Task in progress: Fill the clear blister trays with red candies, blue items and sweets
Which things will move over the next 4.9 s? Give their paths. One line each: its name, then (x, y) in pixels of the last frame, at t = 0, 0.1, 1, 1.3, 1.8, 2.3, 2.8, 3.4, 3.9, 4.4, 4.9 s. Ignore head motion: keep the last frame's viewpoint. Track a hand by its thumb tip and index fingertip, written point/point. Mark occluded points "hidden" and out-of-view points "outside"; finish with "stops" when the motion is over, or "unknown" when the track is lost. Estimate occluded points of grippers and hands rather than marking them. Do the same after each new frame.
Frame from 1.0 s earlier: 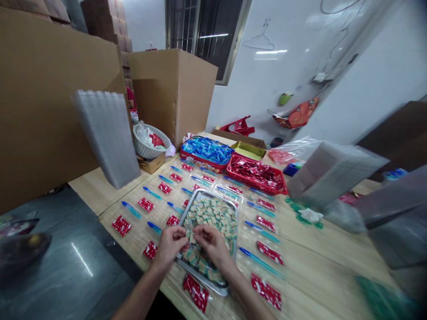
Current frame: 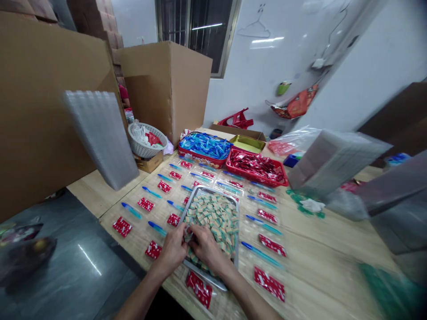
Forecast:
green and tan wrapped sweet: (188, 236) (188, 236) (187, 235) (187, 235) (187, 236) (187, 237) (187, 237) (186, 237) (187, 235) (228, 223) (256, 198)
left hand: (181, 245)/(191, 231) (182, 245)/(191, 229) (182, 244)/(191, 231) (182, 245)/(191, 229) (182, 245)/(191, 231) (182, 245)/(191, 232) (182, 244)/(191, 230) (181, 243)/(189, 230) (179, 242)/(189, 228) (195, 240)/(193, 223) (192, 240)/(189, 227)
right hand: (196, 243)/(188, 239) (197, 242)/(188, 239) (198, 242)/(189, 235) (197, 242)/(187, 234) (195, 242)/(186, 235) (196, 243)/(187, 236) (194, 242)/(187, 243) (193, 240)/(191, 246) (191, 243)/(188, 246) (232, 226)/(226, 223) (251, 201)/(253, 202)

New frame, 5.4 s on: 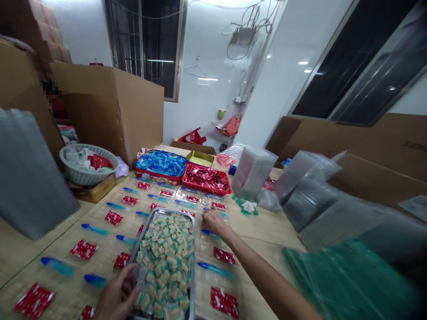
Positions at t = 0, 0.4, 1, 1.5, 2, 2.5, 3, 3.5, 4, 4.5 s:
green and tan wrapped sweet: hidden hidden hidden (136, 298) (141, 294) (134, 289) (134, 284) (134, 286) (135, 287) (131, 285)
left hand: (137, 285)/(138, 268) (130, 289)/(135, 275) (131, 299)/(138, 301) (126, 302)/(133, 302) (134, 300)/(140, 299) (130, 298)/(137, 300) (128, 298)/(138, 286) (129, 301)/(136, 290) (128, 301)/(135, 292) (128, 298)/(138, 285)
right hand: (207, 222)/(204, 223) (207, 221)/(205, 223) (155, 287)/(150, 285) (151, 298)/(140, 306) (156, 296)/(147, 302) (152, 301)/(140, 307) (148, 289)/(135, 285) (149, 292)/(137, 281) (149, 291)/(139, 287) (143, 296)/(135, 304)

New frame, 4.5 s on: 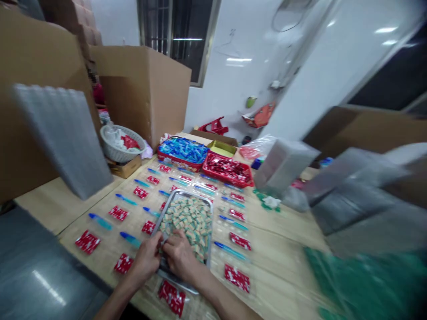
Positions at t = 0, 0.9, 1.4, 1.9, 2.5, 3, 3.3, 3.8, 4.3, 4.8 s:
green and tan wrapped sweet: (162, 244) (223, 220) (222, 228) (222, 230) stops
green and tan wrapped sweet: hidden hidden hidden hidden (183, 243) (173, 245) (170, 245) (166, 246) (175, 241) (165, 246)
left hand: (158, 254)/(165, 246) (164, 250)/(164, 239) (163, 250)/(164, 240) (169, 241)/(171, 243) (167, 245)/(171, 242) (169, 251)/(170, 244) (165, 250)/(168, 246) (160, 255)/(166, 251) (157, 255)/(165, 254) (156, 258)/(162, 255)
right hand: (170, 255)/(164, 258) (228, 230)/(224, 229) (228, 230)/(223, 231) (209, 233)/(205, 236) (188, 250)/(186, 250) (174, 248)/(176, 246) (176, 246)/(173, 248) (172, 248)/(166, 251) (181, 243)/(178, 247) (173, 248)/(167, 251)

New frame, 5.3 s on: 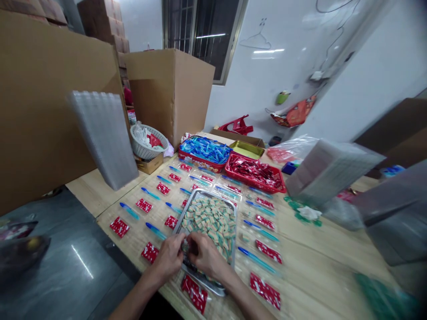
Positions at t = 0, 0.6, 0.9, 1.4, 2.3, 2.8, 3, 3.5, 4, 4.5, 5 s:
green and tan wrapped sweet: (185, 245) (185, 245) (185, 243) (186, 242) (185, 242) (191, 245) (233, 247) (242, 270) (241, 272) (239, 272) (238, 271)
small clear plastic pieces: (183, 237) hidden hidden hidden hidden (188, 243) (188, 241) (187, 242) (188, 243) (190, 243) (195, 243)
left hand: (179, 254)/(188, 243) (179, 254)/(189, 240) (178, 252)/(188, 239) (177, 252)/(188, 239) (178, 251)/(188, 238) (184, 254)/(191, 236) (187, 251)/(189, 234) (187, 248)/(186, 235) (187, 250)/(187, 238) (188, 249)/(190, 249) (190, 253)/(199, 250)
right hand: (194, 255)/(188, 249) (194, 254)/(187, 250) (194, 253)/(187, 250) (195, 252)/(188, 247) (193, 250)/(185, 249) (200, 254)/(195, 253) (236, 252)/(238, 250) (249, 274)/(244, 272) (247, 272)/(244, 277) (236, 261)/(234, 265) (203, 267)/(201, 261)

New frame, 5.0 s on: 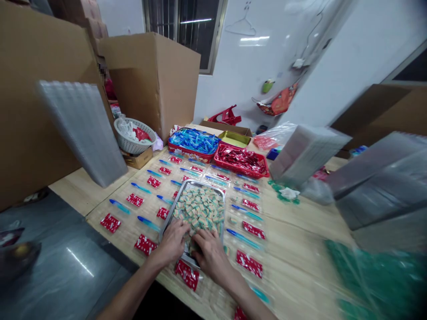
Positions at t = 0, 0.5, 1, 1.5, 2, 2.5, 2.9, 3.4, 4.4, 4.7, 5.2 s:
green and tan wrapped sweet: hidden hidden (189, 231) (187, 231) (187, 229) (185, 230) (184, 229) (179, 234) stops
small clear plastic pieces: (186, 230) (183, 233) (182, 233) (179, 229) (179, 230) (178, 229) stops
left hand: (181, 239)/(190, 236) (178, 239)/(182, 241) (172, 245)/(178, 244) (172, 243)/(178, 244) (172, 245)/(178, 246) (172, 244)/(178, 246) (172, 244)/(178, 246) (171, 246)/(177, 244) (170, 242)/(180, 234) (172, 244)/(181, 234) (173, 245)/(182, 232)
right hand: (194, 251)/(192, 245) (193, 245)/(188, 247) (197, 236)/(188, 233) (195, 233)/(190, 237) (196, 233)/(189, 236) (192, 235)/(188, 237) (195, 236)/(188, 237) (186, 238)/(180, 239) (187, 245)/(178, 242) stops

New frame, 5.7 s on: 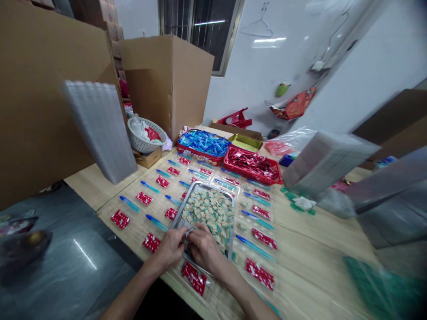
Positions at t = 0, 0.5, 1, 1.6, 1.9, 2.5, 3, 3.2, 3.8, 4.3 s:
green and tan wrapped sweet: (187, 236) (228, 258) (233, 308) stops
green and tan wrapped sweet: hidden hidden hidden hidden hidden hidden (200, 243) (201, 243) (190, 234) (191, 235)
small clear plastic pieces: (189, 232) (192, 236) (190, 236) (191, 236) (192, 236) (196, 235) (196, 236) (197, 237) (187, 228) (188, 230)
right hand: (194, 245)/(188, 250) (230, 263)/(228, 261) (243, 317)/(234, 315) (239, 315)/outside (236, 313)/outside (208, 247)/(204, 248) (211, 250)/(202, 248) (211, 251)/(201, 249) (200, 243)/(190, 241) (201, 244)/(193, 242)

